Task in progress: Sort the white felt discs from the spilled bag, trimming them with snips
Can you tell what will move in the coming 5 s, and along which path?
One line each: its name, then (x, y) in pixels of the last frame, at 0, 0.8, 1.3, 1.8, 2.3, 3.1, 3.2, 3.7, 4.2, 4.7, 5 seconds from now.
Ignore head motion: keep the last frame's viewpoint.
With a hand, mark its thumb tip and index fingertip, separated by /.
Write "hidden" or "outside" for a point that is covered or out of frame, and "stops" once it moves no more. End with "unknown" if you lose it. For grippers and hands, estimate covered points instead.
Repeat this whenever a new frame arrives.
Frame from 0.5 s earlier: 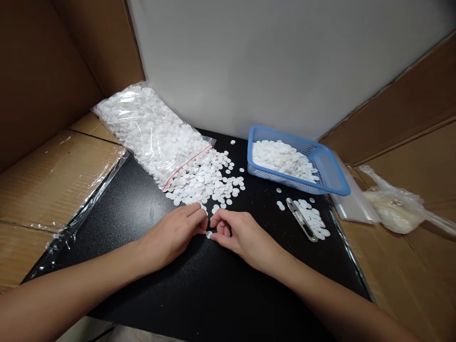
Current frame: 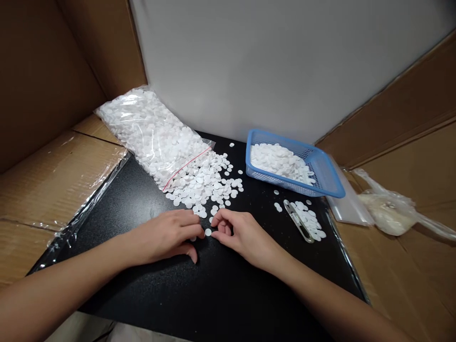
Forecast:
white felt disc: hidden (208, 235) (212, 241) (216, 247) stops
white felt disc: hidden hidden (208, 222) (208, 223) (205, 234) stops
white felt disc: hidden hidden hidden hidden hidden (193, 225) (193, 225) (193, 225) (198, 226) (201, 230) (201, 230)
white felt disc: hidden hidden hidden hidden hidden hidden hidden hidden (212, 213) (214, 224) (214, 224)
left hand: (205, 251)/(199, 241) (193, 217)/(191, 213) (194, 214)/(191, 214) (195, 215)/(191, 215) (196, 217)/(189, 224) (191, 211)/(193, 210) (193, 212)/(193, 209) (193, 208)/(190, 214) (196, 223)/(196, 230) (201, 218)/(202, 217) (200, 219)/(200, 217)
right hand: (214, 234)/(214, 233) (214, 232)/(213, 237) (221, 246)/(215, 249) (210, 220)/(211, 222) (207, 234)/(211, 238) (204, 216)/(205, 220) (205, 215)/(207, 221) (220, 219)/(221, 223) (216, 214)/(216, 215) (217, 210)/(215, 210) (214, 212)/(212, 210)

